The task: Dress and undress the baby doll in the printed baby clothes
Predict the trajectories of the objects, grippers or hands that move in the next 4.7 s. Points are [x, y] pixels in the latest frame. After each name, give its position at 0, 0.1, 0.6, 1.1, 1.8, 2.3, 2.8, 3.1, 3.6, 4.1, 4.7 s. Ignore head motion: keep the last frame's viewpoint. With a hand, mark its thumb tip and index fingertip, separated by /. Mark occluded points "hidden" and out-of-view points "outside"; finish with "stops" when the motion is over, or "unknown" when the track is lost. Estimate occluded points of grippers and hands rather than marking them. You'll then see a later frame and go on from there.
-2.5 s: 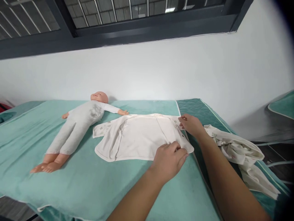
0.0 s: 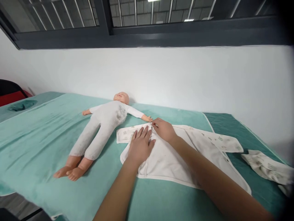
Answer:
white printed baby shirt: [168, 155] [167, 154] [169, 154] [171, 155] [171, 155] [174, 154] [179, 156] [179, 157] [181, 157] [177, 157] [177, 158]
left hand: [154, 140]/[152, 129] [154, 139]/[152, 129] [153, 139]/[152, 129] [152, 138]/[150, 128] [140, 133]/[139, 130] [144, 144]/[140, 147] [159, 162]/[155, 153] [154, 162]/[155, 164] [169, 161]/[171, 162] [131, 145]/[130, 146] [129, 151]/[131, 145]
right hand: [153, 124]/[151, 125] [153, 125]/[152, 125] [155, 122]/[152, 122] [156, 121]/[154, 122] [151, 124]/[150, 122] [155, 124]/[153, 124] [163, 126]/[157, 127] [162, 127]/[155, 128] [163, 125]/[158, 129] [155, 123]/[151, 120] [153, 122]/[152, 119]

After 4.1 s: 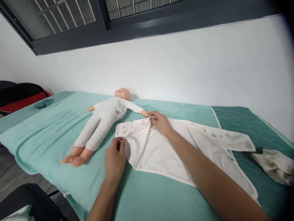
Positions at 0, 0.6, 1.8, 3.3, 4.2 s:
baby doll: [109, 112] [109, 112] [109, 112] [108, 115] [181, 135]
white printed baby shirt: [169, 153] [169, 154] [167, 154] [145, 148] [145, 148]
left hand: [125, 139]/[125, 140] [124, 145]/[126, 139] [130, 145]/[133, 143] [96, 113]/[102, 119] [173, 142]/[170, 135]
right hand: [152, 118]/[148, 116] [149, 117]/[148, 114] [152, 126]/[151, 128] [115, 97]/[125, 98] unknown

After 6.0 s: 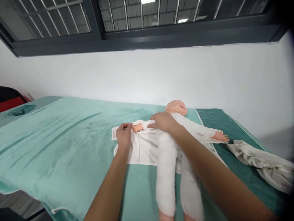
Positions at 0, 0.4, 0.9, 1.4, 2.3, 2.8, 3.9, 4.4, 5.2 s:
baby doll: [175, 139] [174, 138] [181, 139] [181, 139] [181, 139] [181, 139] [181, 139] [172, 141] [169, 141]
white printed baby shirt: [150, 146] [149, 146] [148, 144] [147, 143] [191, 156] [151, 136] [159, 143] [188, 153] [186, 149]
left hand: [132, 124]/[131, 125] [141, 126]/[142, 127] [133, 125]/[134, 125] [134, 127]/[132, 127] [153, 111]/[153, 114] [190, 143]/[193, 144] [160, 125]/[161, 123] [192, 118]/[190, 114] [186, 125]/[188, 118]
right hand: [148, 126]/[153, 124] [145, 124]/[150, 122] [184, 110]/[181, 110] [193, 119]/[190, 121] [183, 123]/[176, 120] [179, 128]/[174, 120] [179, 127]/[174, 120] [178, 129]/[171, 123] [198, 131]/[203, 138]

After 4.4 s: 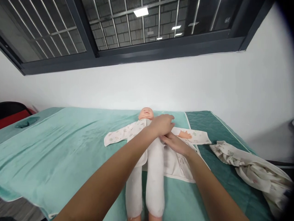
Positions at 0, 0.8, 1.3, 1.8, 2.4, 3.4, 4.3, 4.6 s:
white printed baby shirt: [169, 157] [171, 152] [171, 149] [173, 146] [157, 137] [150, 142] [147, 136] [146, 132]
left hand: [173, 124]/[173, 120] [170, 130]/[173, 123] [168, 130]/[171, 127] [168, 131]/[170, 128] [158, 123]/[165, 122] [148, 120]/[148, 119] [170, 165]/[166, 163] [174, 166]/[169, 161]
right hand: [159, 135]/[156, 128] [181, 135]/[186, 142] [189, 128]/[192, 130] [196, 118]/[201, 125] [163, 139]/[157, 125] [176, 127]/[171, 125] [181, 132]/[178, 125] [179, 132]/[177, 124]

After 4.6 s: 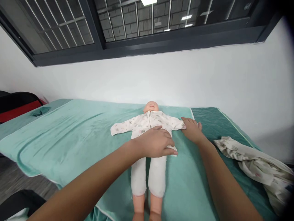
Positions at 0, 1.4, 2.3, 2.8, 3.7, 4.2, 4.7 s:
baby doll: [150, 134] [150, 134] [150, 134] [150, 134] [150, 134] [151, 136] [156, 129]
white printed baby shirt: [151, 124] [154, 132] [152, 131] [152, 132] [148, 134] [151, 132] [156, 125]
left hand: [177, 153]/[173, 149] [147, 111]/[151, 108] [133, 156]/[137, 151] [129, 154]/[129, 154] [125, 151]/[127, 152] [138, 128]/[140, 129] [141, 121]/[144, 121]
right hand: [183, 126]/[181, 118] [174, 129]/[161, 118] [172, 154]/[175, 147] [175, 157]/[175, 149] [170, 149]/[168, 140] [166, 128]/[164, 130] [172, 122]/[170, 123]

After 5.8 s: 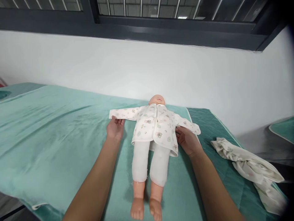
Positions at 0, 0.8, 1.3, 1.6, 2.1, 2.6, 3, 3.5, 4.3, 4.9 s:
left hand: [115, 116]/[116, 114] [112, 115]/[110, 113] [112, 118]/[104, 112] [121, 119]/[119, 111] [125, 119]/[125, 113] [125, 119]/[124, 113] [125, 119]/[126, 114] [130, 148]/[133, 140] [139, 158]/[142, 144] [135, 144]/[138, 140]
right hand: [176, 128]/[175, 124] [179, 129]/[179, 126] [196, 129]/[200, 128] [196, 131]/[196, 128] [196, 127]/[199, 130] [201, 124]/[204, 124] [201, 126]/[205, 122] [184, 160]/[184, 149] [173, 166]/[174, 152] [186, 150]/[185, 141]

